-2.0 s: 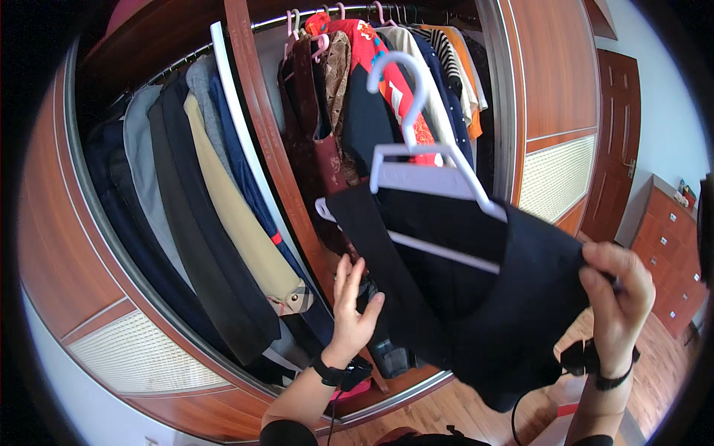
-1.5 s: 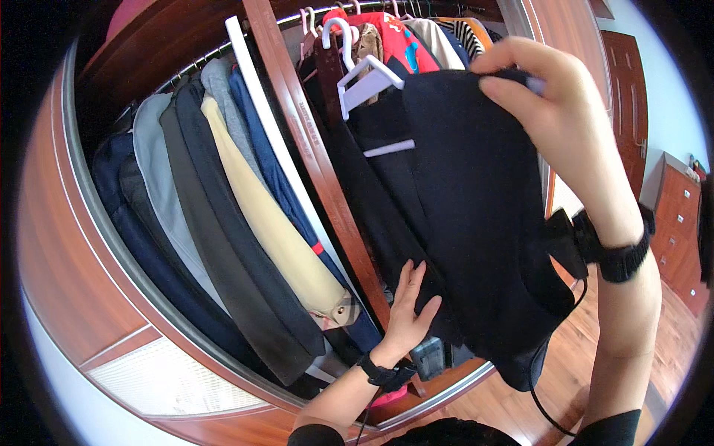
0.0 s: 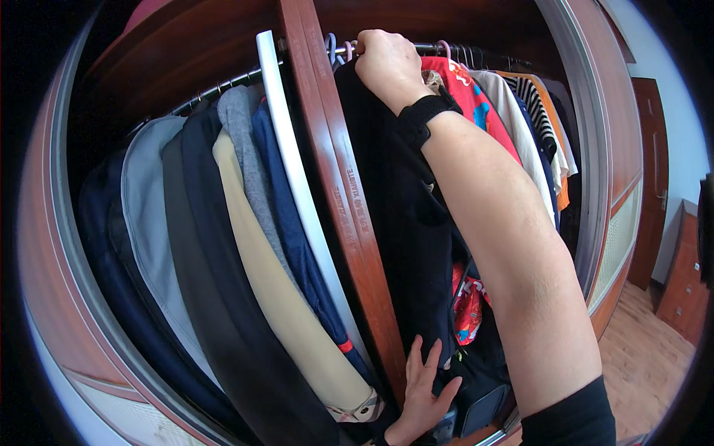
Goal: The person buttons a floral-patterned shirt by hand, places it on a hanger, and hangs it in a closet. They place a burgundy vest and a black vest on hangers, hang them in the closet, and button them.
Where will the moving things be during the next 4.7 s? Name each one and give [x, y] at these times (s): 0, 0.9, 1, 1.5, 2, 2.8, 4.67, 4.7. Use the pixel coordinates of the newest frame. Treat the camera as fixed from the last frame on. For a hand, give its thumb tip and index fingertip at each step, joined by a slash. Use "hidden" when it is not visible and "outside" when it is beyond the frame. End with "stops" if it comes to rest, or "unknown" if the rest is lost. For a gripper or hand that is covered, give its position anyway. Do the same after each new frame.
black vest: [407, 223] [399, 253] [387, 254] [391, 242] [377, 238] [385, 254] [400, 243] [400, 244]
pale lavender plastic hanger: [335, 54] [362, 78] [362, 78] [362, 78] [362, 78] [362, 78] hidden hidden
left hand: [459, 376]/[439, 341] [453, 358]/[437, 329] [452, 358]/[436, 330] [446, 363]/[404, 334] [428, 369]/[399, 344] [424, 378]/[417, 359] [434, 375]/[446, 364] [434, 371]/[446, 359]
right hand: [363, 55]/[363, 48] [369, 161]/[362, 144] [386, 203]/[365, 200] [367, 225]/[361, 218] [380, 192]/[385, 182] [383, 204]/[378, 197] [396, 204]/[391, 197] [395, 205]/[391, 198]

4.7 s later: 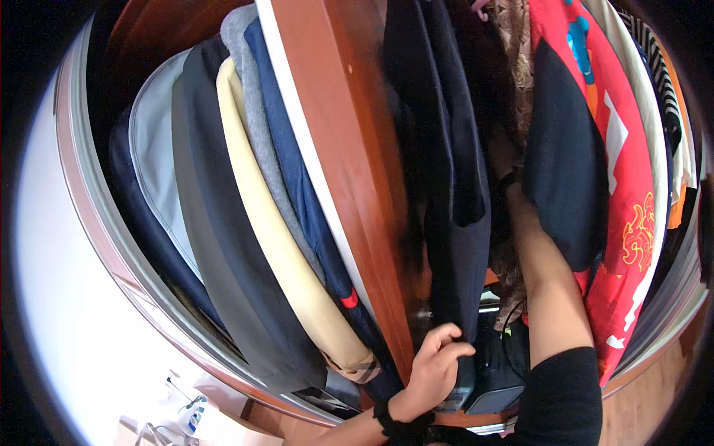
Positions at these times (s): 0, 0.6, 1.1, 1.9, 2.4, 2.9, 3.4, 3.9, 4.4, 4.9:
black vest: [454, 190] [456, 184] [462, 192] [457, 240] [457, 240] hidden hidden hidden hidden hidden
left hand: [453, 353]/[469, 347] [476, 332]/[477, 302] [491, 333]/[461, 302] outside outside outside outside outside outside outside
right hand: [483, 139]/[480, 130] [463, 137]/[452, 135] [483, 270]/[483, 249] [467, 416]/[471, 407] outside outside outside outside outside unknown

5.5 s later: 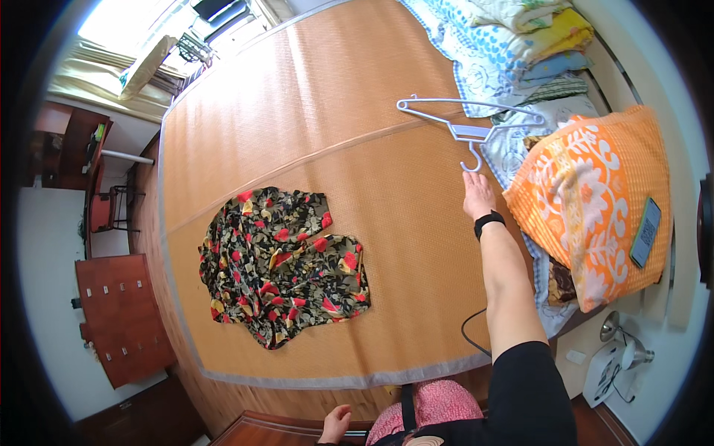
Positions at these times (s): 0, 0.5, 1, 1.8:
pale blue plastic hanger: [470, 127] [468, 138] [402, 239] [438, 281]
left hand: [347, 412]/[348, 406] [354, 418]/[351, 411] [346, 408]/[344, 402] [287, 401]/[288, 399]
right hand: [470, 193]/[465, 175] [462, 194]/[459, 176] [448, 245]/[440, 224] [487, 307]/[488, 308]

